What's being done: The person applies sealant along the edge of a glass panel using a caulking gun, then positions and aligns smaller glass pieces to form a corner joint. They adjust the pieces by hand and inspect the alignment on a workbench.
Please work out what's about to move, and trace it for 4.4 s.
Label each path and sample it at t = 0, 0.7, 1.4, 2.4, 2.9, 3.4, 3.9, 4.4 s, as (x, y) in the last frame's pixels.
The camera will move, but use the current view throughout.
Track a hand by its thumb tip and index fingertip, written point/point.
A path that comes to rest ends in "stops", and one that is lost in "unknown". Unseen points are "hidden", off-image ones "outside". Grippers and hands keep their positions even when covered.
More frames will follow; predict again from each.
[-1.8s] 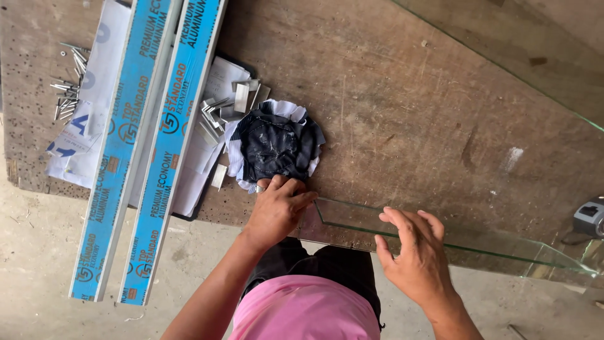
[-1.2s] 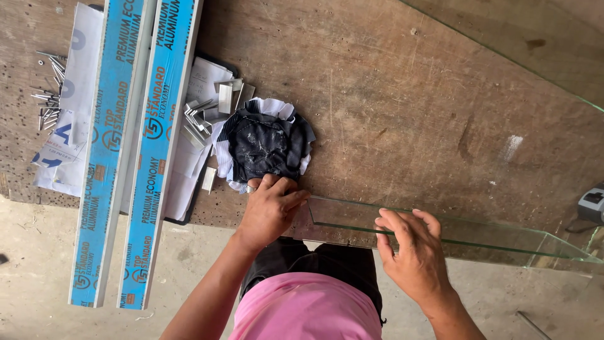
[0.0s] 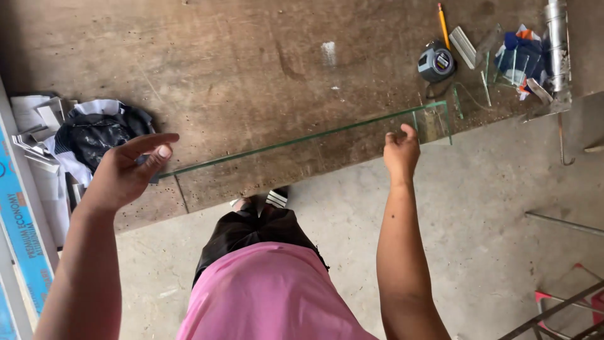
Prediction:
left hand: (171, 149)/(178, 139) (185, 155)/(194, 155) (180, 163)/(194, 158) (141, 147)/(147, 142) (143, 149)/(147, 145) (96, 172)/(97, 181) (160, 239)/(148, 220) (196, 263)/(192, 261)
right hand: (389, 134)/(401, 127) (304, 163)/(324, 136) (200, 193)/(220, 165) (137, 186)/(146, 174) (145, 215)/(148, 213) (283, 249)/(288, 232) (355, 266)/(360, 260) (362, 268)/(365, 264)

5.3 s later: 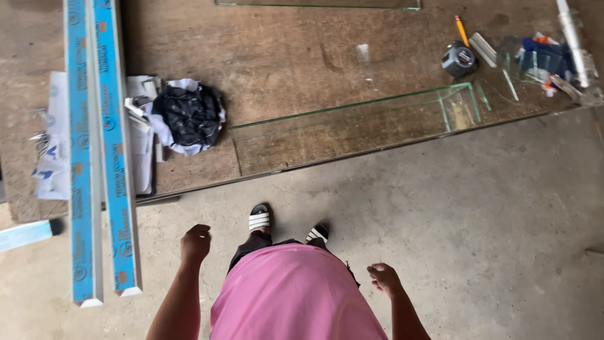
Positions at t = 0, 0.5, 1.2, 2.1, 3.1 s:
left hand: (207, 235)/(211, 228) (205, 249)/(208, 242) (209, 239)/(206, 247) (200, 235)/(201, 227) (225, 158)/(220, 144)
right hand: (367, 267)/(369, 268) (370, 259)/(372, 260) (368, 259)/(372, 260) (369, 257)/(371, 258) (363, 254)/(366, 255)

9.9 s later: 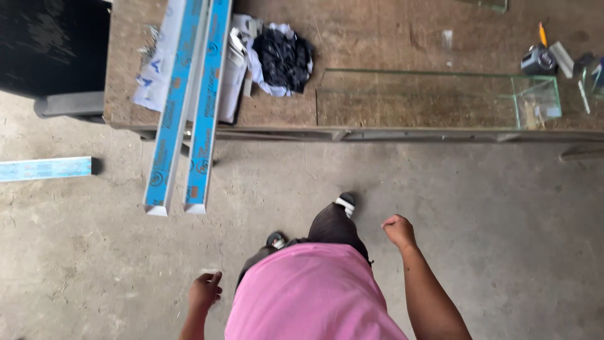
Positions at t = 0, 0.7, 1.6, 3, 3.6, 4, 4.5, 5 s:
left hand: (219, 272)/(218, 279) (308, 113)/(306, 105) (318, 98)/(319, 95) (247, 278)/(248, 278) (397, 216)/(411, 210) (428, 203)/(423, 195) (323, 252)/(317, 244) (325, 193)/(318, 192)
right hand: (384, 226)/(383, 227) (372, 214)/(373, 218) (375, 203)/(376, 208) (401, 291)/(407, 287) (462, 321)/(457, 320) (470, 300)/(464, 296) (532, 232)/(537, 227) (484, 194)/(491, 206)

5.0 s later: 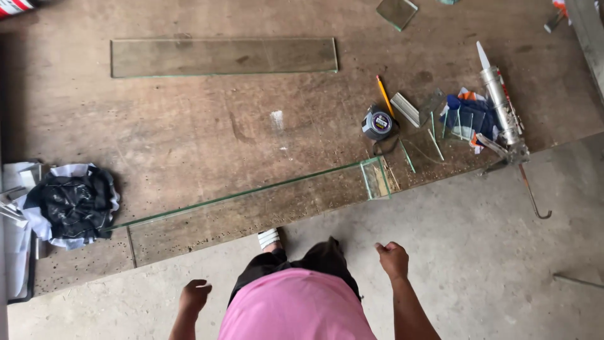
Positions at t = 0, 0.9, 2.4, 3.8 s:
small square glass piece: (460, 124) (460, 124) (315, 252) (290, 263)
left hand: (211, 285)/(207, 281) (261, 300)/(253, 299) (303, 272)/(307, 270) (189, 315)/(200, 305)
right hand: (376, 244)/(383, 257) (449, 150)/(442, 102) (363, 271)/(368, 269) (211, 325)/(207, 310)

